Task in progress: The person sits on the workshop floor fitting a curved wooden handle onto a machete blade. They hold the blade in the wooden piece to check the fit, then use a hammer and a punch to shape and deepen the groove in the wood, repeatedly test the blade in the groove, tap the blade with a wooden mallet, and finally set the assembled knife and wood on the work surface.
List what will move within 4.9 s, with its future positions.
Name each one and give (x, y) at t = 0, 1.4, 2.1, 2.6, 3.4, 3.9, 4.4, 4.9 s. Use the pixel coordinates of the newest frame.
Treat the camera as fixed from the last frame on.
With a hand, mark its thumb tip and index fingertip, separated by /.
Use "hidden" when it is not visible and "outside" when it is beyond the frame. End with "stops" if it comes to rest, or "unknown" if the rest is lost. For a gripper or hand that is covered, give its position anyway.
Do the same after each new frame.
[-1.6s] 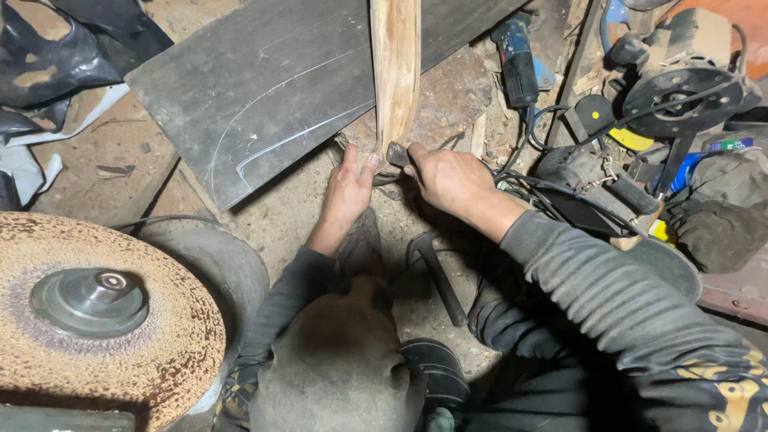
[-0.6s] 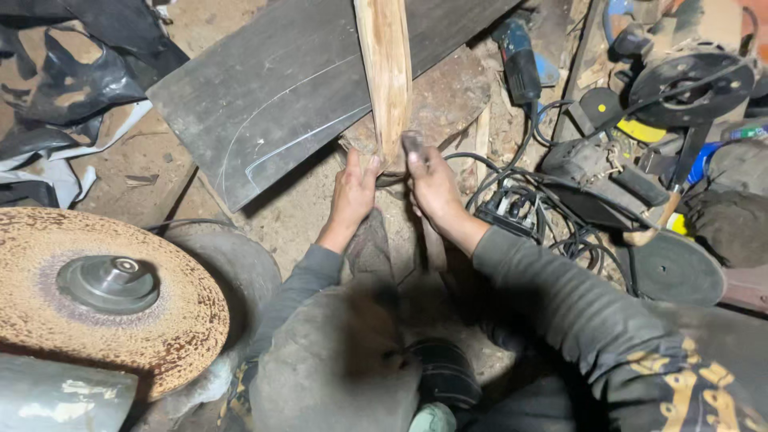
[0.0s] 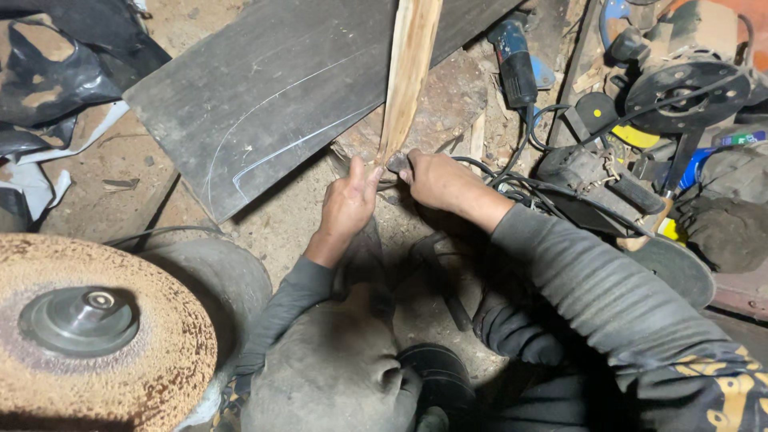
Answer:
curved grooved wooden piece: (413, 48) outside (475, 330) (472, 345) (479, 366) (468, 364) (463, 350) (464, 329)
wooden-handled chisel: (414, 172) (759, 365) (692, 317) (658, 316) (660, 377) (630, 409) (643, 392) (629, 400)
left hand: (378, 172)/(363, 172) outside/(698, 65) (519, 117)/(535, 147) (501, 135)/(511, 162) (515, 144)/(518, 174) (512, 136)/(516, 169) (510, 135)/(516, 166) (512, 131)/(516, 161)
right hand: (402, 175)/(417, 168) (735, 388)/(727, 347) (561, 250)/(568, 237) (510, 263)/(526, 247) (496, 330)/(513, 320) (486, 369)/(506, 359) (484, 384)/(517, 375) (497, 411)/(527, 403)

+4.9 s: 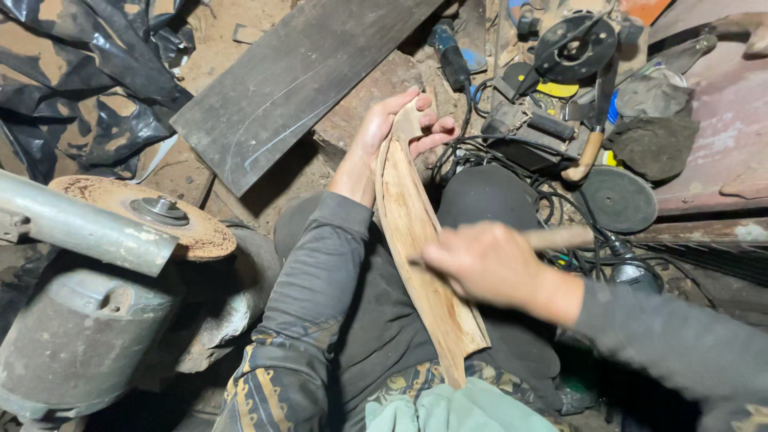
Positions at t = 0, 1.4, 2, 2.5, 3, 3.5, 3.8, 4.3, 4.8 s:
curved grooved wooden piece: (418, 240) (408, 220) (429, 225) (419, 223) (433, 225) (443, 228) (447, 222) (447, 212) (461, 228)
wooden-handled chisel: (516, 242) (626, 221) (495, 87) (533, 262) (569, 145) (545, 130) (561, 88) (548, 89) (514, 125)
left hand: (414, 88)/(422, 107) (351, 62)/(375, 60) (397, 70)/(414, 84) (401, 85)/(416, 99) (414, 77)/(429, 90) (416, 89)/(427, 94) (447, 127)/(445, 128) (427, 68)/(455, 71) (457, 100)/(479, 101)
right hand: (430, 271)/(451, 262) (575, 269)/(560, 260) (435, 97)/(434, 121) (472, 247)/(486, 274) (544, 147)/(506, 160) (556, 103)/(514, 134) (579, 59)/(529, 91) (507, 127)/(488, 128) (469, 120)/(464, 153)

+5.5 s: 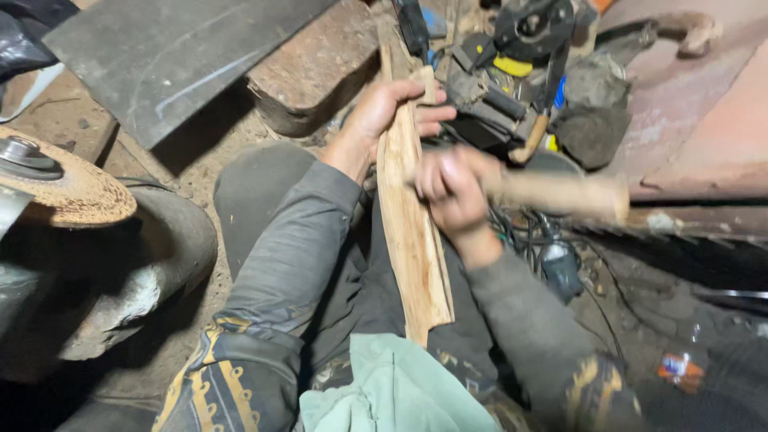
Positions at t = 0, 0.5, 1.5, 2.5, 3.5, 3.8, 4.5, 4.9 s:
curved grooved wooden piece: (408, 214) (402, 207) (415, 242) (400, 247) (410, 251) (412, 250) (429, 235) (433, 224)
wooden-handled chisel: (510, 188) (517, 211) (580, 152) (471, 232) (509, 208) (505, 249) (445, 353) (459, 294)
left hand: (417, 83)/(437, 83) (407, 83)/(425, 87) (252, 271)/(278, 301) (264, 261)/(284, 290) (278, 264)/(296, 290) (284, 267)/(299, 292) (283, 242)/(305, 272) (258, 233)/(305, 269)
right hand: (445, 157)/(445, 187) (455, 206)/(457, 236) (551, 123)/(532, 159) (462, 158)/(462, 186) (460, 186)/(458, 200) (452, 198)/(452, 219) (372, 300)/(395, 316) (377, 286)/(399, 301)

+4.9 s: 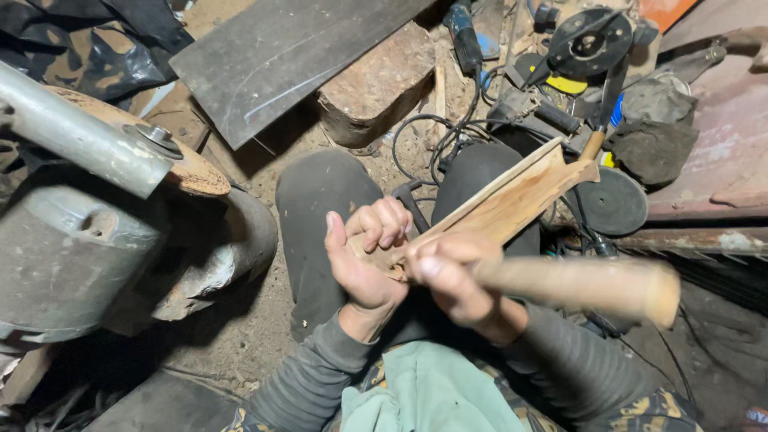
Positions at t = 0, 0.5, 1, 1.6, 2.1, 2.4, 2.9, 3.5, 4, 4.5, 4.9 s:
curved grooved wooden piece: (486, 214) (483, 220) (468, 228) (466, 217) (449, 235) (452, 238) (451, 241) (446, 249) (449, 251) (450, 255) (444, 253)
wooden-handled chisel: (510, 276) (493, 282) (523, 178) (579, 236) (632, 196) (581, 245) (609, 250) (645, 189) (630, 210) (572, 294) (608, 245)
left hand: (331, 212)/(367, 248) (326, 197)/(363, 234) (327, 194)/(361, 233) (333, 201)/(348, 233) (297, 230)/(320, 268) (297, 242)/(319, 280) (290, 249)/(318, 285) (288, 256)/(311, 295) (281, 274)/(303, 310) (289, 281)/(314, 307) (429, 212)/(481, 231)
right hand: (432, 262)/(451, 282) (420, 258)/(448, 274) (486, 177)/(496, 218) (510, 194)/(513, 221) (590, 159)/(584, 185) (536, 201)/(539, 225) (585, 191)/(564, 215) (603, 164)/(595, 191) (577, 181)/(571, 208) (542, 215)/(541, 235) (562, 218)/(553, 241)

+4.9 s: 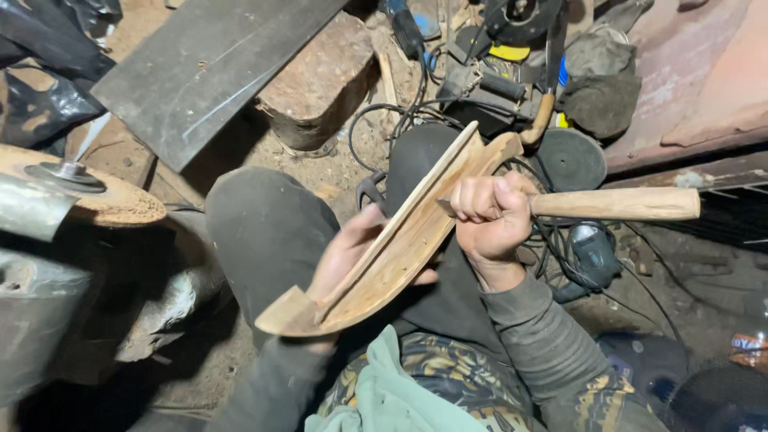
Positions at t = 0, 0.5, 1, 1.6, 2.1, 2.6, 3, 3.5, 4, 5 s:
curved grooved wooden piece: (396, 240) (406, 169) (383, 143) (382, 137) (366, 138) (366, 125) (381, 145) (351, 117) outside outside
wooden-handled chisel: (554, 204) (495, 205) (441, 240) (482, 155) (471, 217) (467, 188) (472, 91) (535, 217) (571, 97) outside
left hand: (373, 202)/(430, 211) (401, 113)/(448, 121) (355, 97)/(406, 98) (351, 103)/(397, 98) (328, 96)/(374, 85) (321, 94)/(383, 72) (345, 114)/(391, 101) (308, 102)/(368, 74) (229, 2)/outside (141, 2)/outside
right hand: (506, 185)/(504, 210) (437, 171)/(444, 188) (388, 201)/(400, 220) (411, 153)/(418, 177) (419, 185)/(425, 207) (416, 169)/(423, 196) (405, 77)/(408, 103) (470, 195)/(471, 214) (522, 61)/(510, 107) (279, 26)/(272, 36)

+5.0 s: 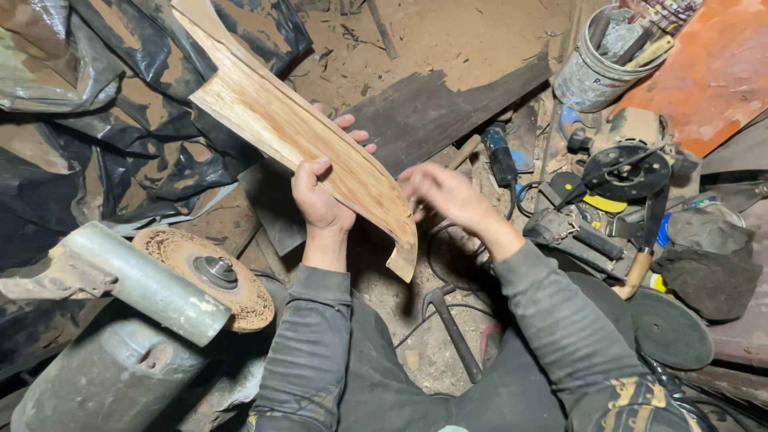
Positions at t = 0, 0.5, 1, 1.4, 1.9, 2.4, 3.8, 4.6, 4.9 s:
curved grooved wooden piece: (306, 142) (303, 159) (455, 220) (496, 231) (450, 193) (436, 175) (408, 189) (411, 190) (404, 178)
machete with curved wooden handle: (654, 216) (654, 216) (654, 216) (654, 216) (661, 226) (731, 243) (433, 200) (433, 198) (423, 199)
left hand: (322, 161)/(319, 105) (318, 165)/(308, 121) (385, 152)/(475, 174) (491, 272)/(515, 232) (432, 187)/(481, 192) (384, 168)/(465, 163) (374, 192)/(433, 147) (376, 199)/(434, 149) (375, 206)/(439, 154)
right hand: (413, 179)/(402, 178) (464, 178)/(467, 171) (586, 183)/(574, 195) (680, 235)/(687, 246) (649, 247)/(652, 259) (698, 364)/(695, 369) (494, 304)/(498, 303) (497, 304)/(500, 298) (498, 308)/(502, 298)

